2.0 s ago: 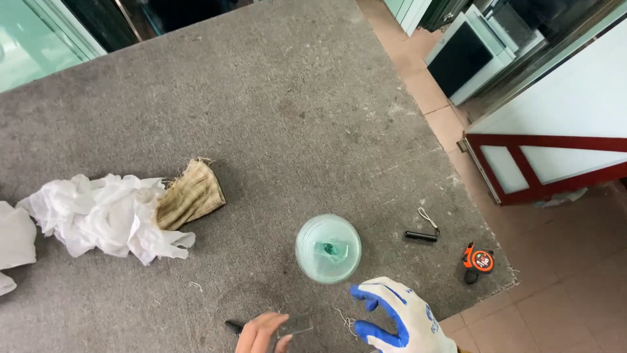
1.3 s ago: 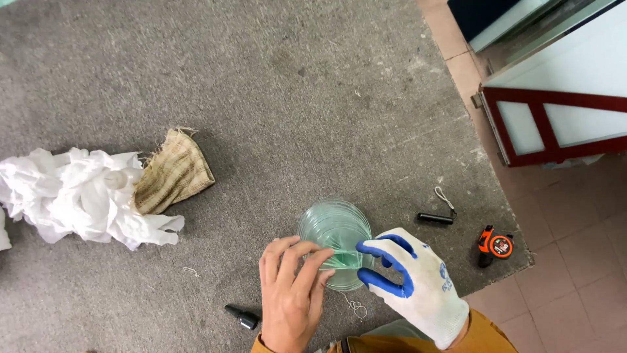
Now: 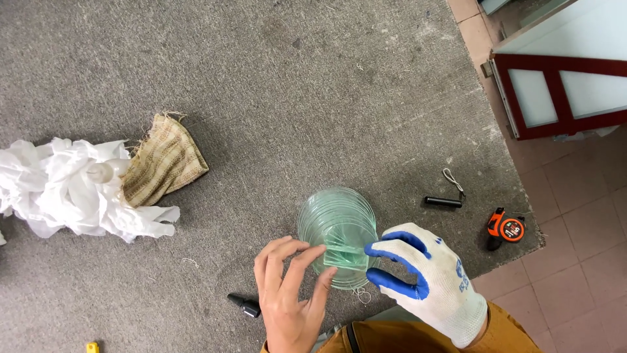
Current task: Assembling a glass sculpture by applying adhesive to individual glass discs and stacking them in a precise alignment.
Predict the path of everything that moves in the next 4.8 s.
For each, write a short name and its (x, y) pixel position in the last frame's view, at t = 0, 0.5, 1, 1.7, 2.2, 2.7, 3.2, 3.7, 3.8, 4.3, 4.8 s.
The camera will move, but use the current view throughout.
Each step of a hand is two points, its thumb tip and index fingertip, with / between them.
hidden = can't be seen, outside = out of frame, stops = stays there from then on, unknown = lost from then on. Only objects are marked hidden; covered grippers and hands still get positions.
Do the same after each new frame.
left hand: (332, 264)/(322, 248) (332, 266)/(327, 244) (334, 268)/(321, 249) (326, 276)/(303, 253) (277, 297)/(270, 282) (329, 304)/(311, 272) (322, 301)/(317, 280) (323, 273)/(322, 263) (340, 281)/(321, 264) (325, 260)/(316, 247) (317, 257)/(312, 249)
right hand: (368, 276)/(371, 250) (365, 279)/(369, 251) (366, 270)/(369, 247) (375, 273)/(373, 239) (388, 280)/(386, 224) (426, 235)/(445, 186) (596, 235)/(602, 209) (410, 263)/(408, 233) (382, 253)/(384, 234) (366, 269)/(365, 233) (367, 269)/(369, 240)

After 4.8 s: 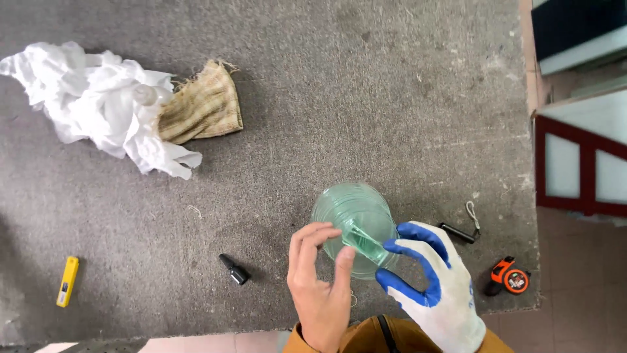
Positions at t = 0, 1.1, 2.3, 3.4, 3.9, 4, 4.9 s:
left hand: (344, 244)/(339, 235) (372, 270)/(343, 237) (352, 256)/(341, 238) (343, 255)/(340, 244) stops
right hand: (380, 273)/(392, 245) (394, 275)/(406, 234) (381, 269)/(390, 243) (387, 263)/(391, 237) stops

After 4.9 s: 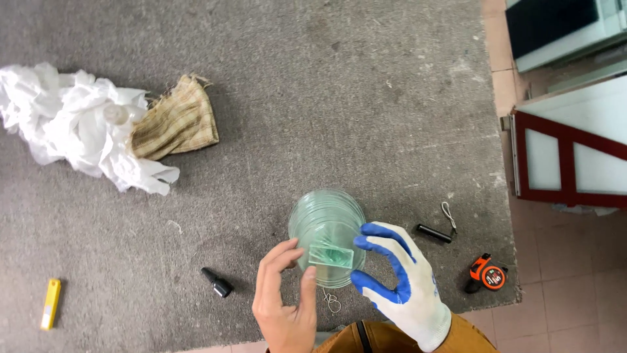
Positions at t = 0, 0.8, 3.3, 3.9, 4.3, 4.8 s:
black glue bottle with white label: (221, 287) (221, 287) (344, 315) (351, 312) (400, 294) (437, 278)
black conical bottle cap: (209, 275) (209, 275) (314, 323) (315, 325) (279, 271) hidden
left hand: (308, 266)/(301, 251) outside/(259, 343) (323, 345)/(311, 328) (305, 304)/(305, 327) (277, 270)/(269, 274) (319, 288)/(313, 251)
right hand: (352, 273)/(358, 242) (409, 326)/(409, 299) (350, 311)/(338, 294) (349, 338)/(341, 315) (405, 314)/(390, 288) (449, 285)/(432, 271)

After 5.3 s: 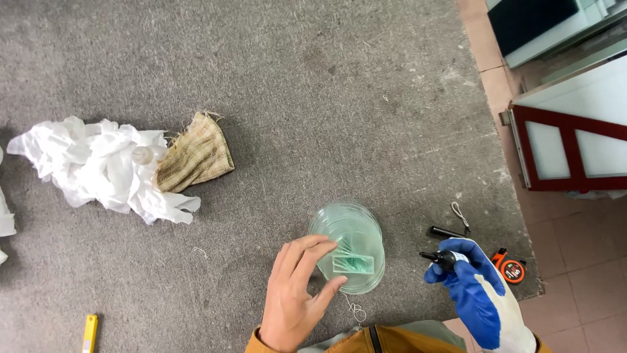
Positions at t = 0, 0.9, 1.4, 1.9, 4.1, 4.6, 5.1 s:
black glue bottle with white label: (451, 261) (472, 198) (477, 239) (481, 270) hidden hidden (467, 264)
left hand: (346, 275)/(334, 244) (192, 322)/(176, 320) unknown
right hand: (460, 255)/(442, 250) (472, 199)/(470, 194) (548, 221)/(543, 206) (485, 276)/(478, 262) unknown

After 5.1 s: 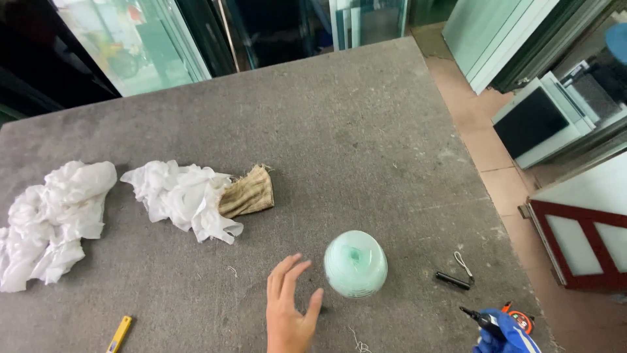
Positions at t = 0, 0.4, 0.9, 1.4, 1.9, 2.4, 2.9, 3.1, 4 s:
small rectangular glass piece: (356, 255) (361, 253) (300, 264) (296, 279) (302, 279) (308, 280) stops
black glue bottle with white label: (489, 324) (447, 270) (390, 251) (401, 247) (428, 246) (438, 248) (440, 255) (440, 254) (415, 256)
left hand: (320, 288)/(309, 264) (356, 261)/(351, 236) (294, 270)/(289, 260) (294, 287)/(288, 280) (370, 282)/(364, 251) (369, 285)/(362, 256) (368, 287)/(357, 257) (376, 283)/(359, 250) (351, 290)/(348, 273)
right hand: (501, 314)/(486, 312) (459, 268)/(445, 259) (389, 256)/(386, 242) (405, 246)/(397, 240) (434, 243)/(426, 237) (445, 250)/(438, 241) (450, 258)/(441, 246) (446, 257)/(437, 244) (418, 268)/(415, 245)

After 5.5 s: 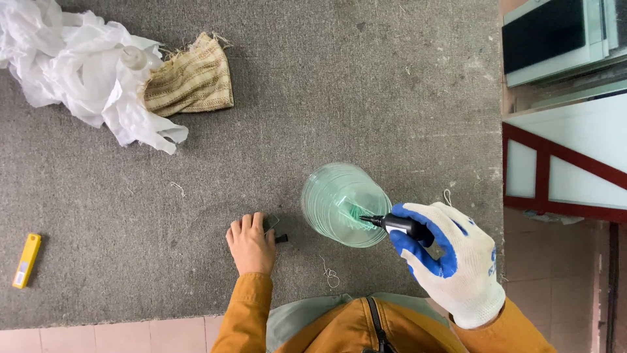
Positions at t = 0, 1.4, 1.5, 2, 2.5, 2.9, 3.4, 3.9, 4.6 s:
small rectangular glass piece: (268, 223) (291, 222) (303, 225) (325, 221) (326, 226) (372, 222) (363, 214) stops
black glue bottle with white label: (402, 227) (442, 199) (437, 196) (406, 161) stops
left hand: (271, 232)/(264, 220) (295, 228)/(284, 214) (305, 229)/(297, 215) (319, 225)/(319, 207) (322, 231)/(323, 213) (370, 231)/(382, 219) (345, 220)/(338, 199) (339, 217)/(341, 199) (338, 215)/(342, 197)
right hand: (398, 235)/(399, 211) (448, 209)/(449, 187) (442, 211)/(443, 179) (400, 166)/(400, 152) (449, 180)/(472, 159) (384, 242)/(390, 218) (380, 233)/(387, 217) (371, 231)/(380, 214) (369, 231)/(378, 209)

